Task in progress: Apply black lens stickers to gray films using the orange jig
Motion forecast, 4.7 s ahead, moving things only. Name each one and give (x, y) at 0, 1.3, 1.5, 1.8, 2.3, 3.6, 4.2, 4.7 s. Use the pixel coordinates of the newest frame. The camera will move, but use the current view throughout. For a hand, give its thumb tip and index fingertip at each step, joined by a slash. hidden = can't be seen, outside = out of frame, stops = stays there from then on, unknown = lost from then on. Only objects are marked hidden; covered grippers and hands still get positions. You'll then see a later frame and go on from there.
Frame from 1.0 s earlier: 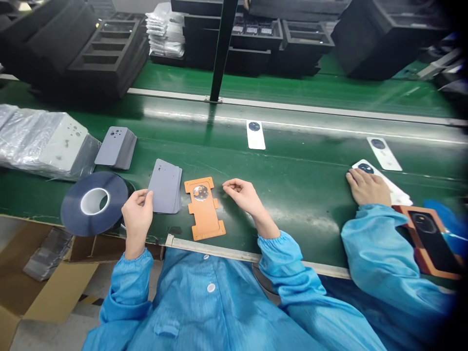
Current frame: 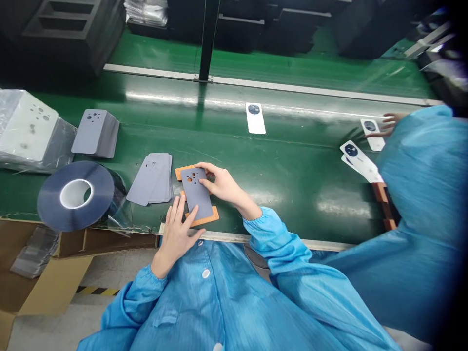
gray and white phone back film: (196, 193) (175, 194) (157, 197) (145, 190) (181, 115) (155, 122) stops
dark blue roll of sticker tape: (76, 194) (76, 194) (76, 194) (76, 194) (76, 194) (76, 194) (66, 196) (60, 195)
left hand: (201, 225)/(199, 205) (190, 212)/(181, 195) (175, 201)/(166, 188) (168, 194)/(157, 183) (121, 200)/(120, 194) (126, 232)/(128, 246) (75, 222)/(103, 219) (125, 214)/(127, 210)
right hand: (202, 181)/(193, 168) (195, 204)/(193, 183) (192, 206)/(185, 194) (184, 213)/(180, 193) (191, 124)/(192, 122) (126, 220)/(129, 207) (142, 212)/(131, 202) (141, 216)/(128, 210)

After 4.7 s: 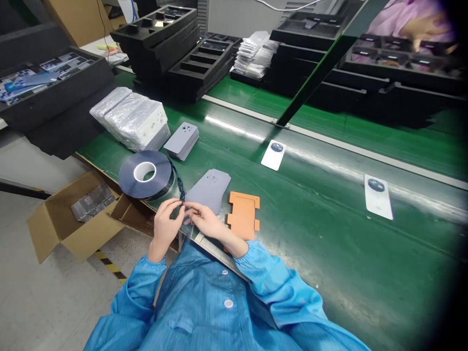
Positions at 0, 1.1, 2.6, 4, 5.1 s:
round black lens sticker: (182, 195) (228, 210) (246, 207) stops
left hand: (182, 208)/(184, 204) (224, 207)/(218, 210) (235, 205)/(231, 211) stops
right hand: (189, 215)/(181, 205) (236, 210)/(232, 206) (254, 209)/(250, 204) (260, 210)/(258, 205) (264, 214)/(262, 210)

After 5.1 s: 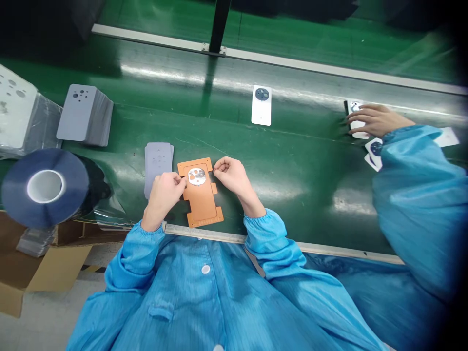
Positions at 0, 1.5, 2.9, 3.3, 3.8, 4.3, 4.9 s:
gray and white phone back film: (158, 163) (200, 191) (192, 186) (192, 188) (194, 192) (199, 193) (200, 192)
left hand: (186, 179)/(182, 190) (205, 226)/(202, 204) (200, 223)/(202, 209) stops
right hand: (216, 174)/(214, 171) (206, 180)/(200, 162) (181, 196)/(184, 170) (183, 192)/(184, 169) (188, 191)/(185, 171) (197, 179)/(190, 169) (202, 163)/(199, 168)

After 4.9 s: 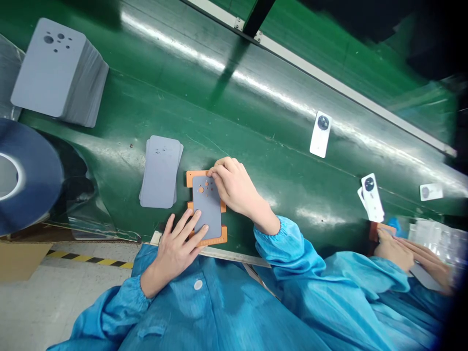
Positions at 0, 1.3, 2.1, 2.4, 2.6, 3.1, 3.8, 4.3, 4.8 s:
gray and white phone back film: (207, 208) (206, 209) (227, 274) (228, 275) (229, 271) (228, 270) (227, 274) (224, 275) (226, 277)
round black lens sticker: hidden hidden (237, 276) (241, 280) (249, 281) (255, 273) (253, 267) stops
left hand: (202, 241)/(207, 228) (202, 241)/(207, 229) (198, 251)/(201, 255) (196, 253)/(199, 257) (193, 253)/(187, 257) (185, 258)/(187, 264) (182, 263)/(186, 277) (180, 266)/(177, 283) (182, 275)/(179, 286)
right hand: (215, 174)/(209, 178) (208, 179)/(203, 180) (263, 304)/(243, 306) (272, 314)/(251, 320) (288, 321)/(267, 329) (276, 289)/(291, 271) (285, 292)/(288, 274) (287, 291)/(286, 274) (285, 290)/(284, 267)

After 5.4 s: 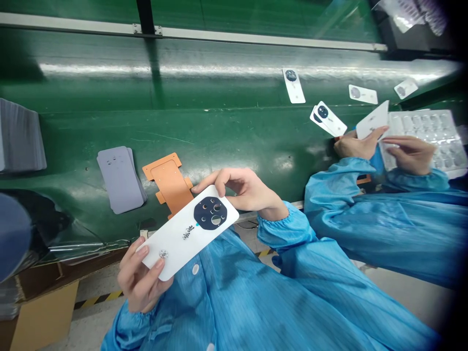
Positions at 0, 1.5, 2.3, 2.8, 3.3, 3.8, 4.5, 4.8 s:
gray and white phone back film: (189, 232) (160, 237) (169, 222) (172, 236) (171, 250) (161, 227) (150, 213) (150, 211)
round black lens sticker: (211, 213) hidden (163, 202) (167, 216) (167, 229) (163, 217) (159, 211) (159, 210)
right hand: (219, 211)/(222, 198) (183, 206)/(176, 202) (177, 209)/(178, 211) (168, 215)/(172, 217) (167, 227)/(173, 222) (171, 216)/(172, 215) (170, 228)/(167, 220) (170, 230)/(165, 221)

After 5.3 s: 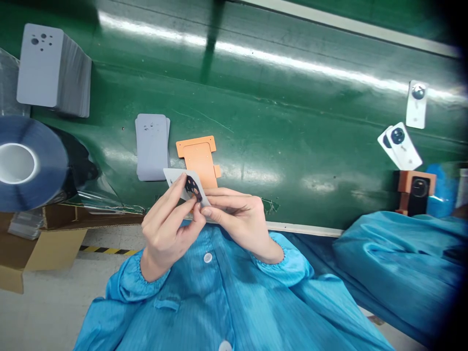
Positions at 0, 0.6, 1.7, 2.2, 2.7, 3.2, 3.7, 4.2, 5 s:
gray and white phone back film: (184, 186) (186, 186) (185, 187) (184, 187) (185, 190) (182, 192) (187, 199) (197, 198) (201, 198)
round black lens sticker: (192, 187) (196, 186) (195, 187) (193, 187) (194, 190) (194, 191) (191, 197) (203, 194) (206, 192)
right hand: (200, 212)/(198, 201) (201, 212)/(201, 199) (201, 210)/(199, 199) (201, 213)/(197, 202) (202, 215)/(198, 202) (206, 210)/(199, 202) (206, 211)/(194, 206) (218, 211)/(204, 207) (225, 200)/(213, 198)

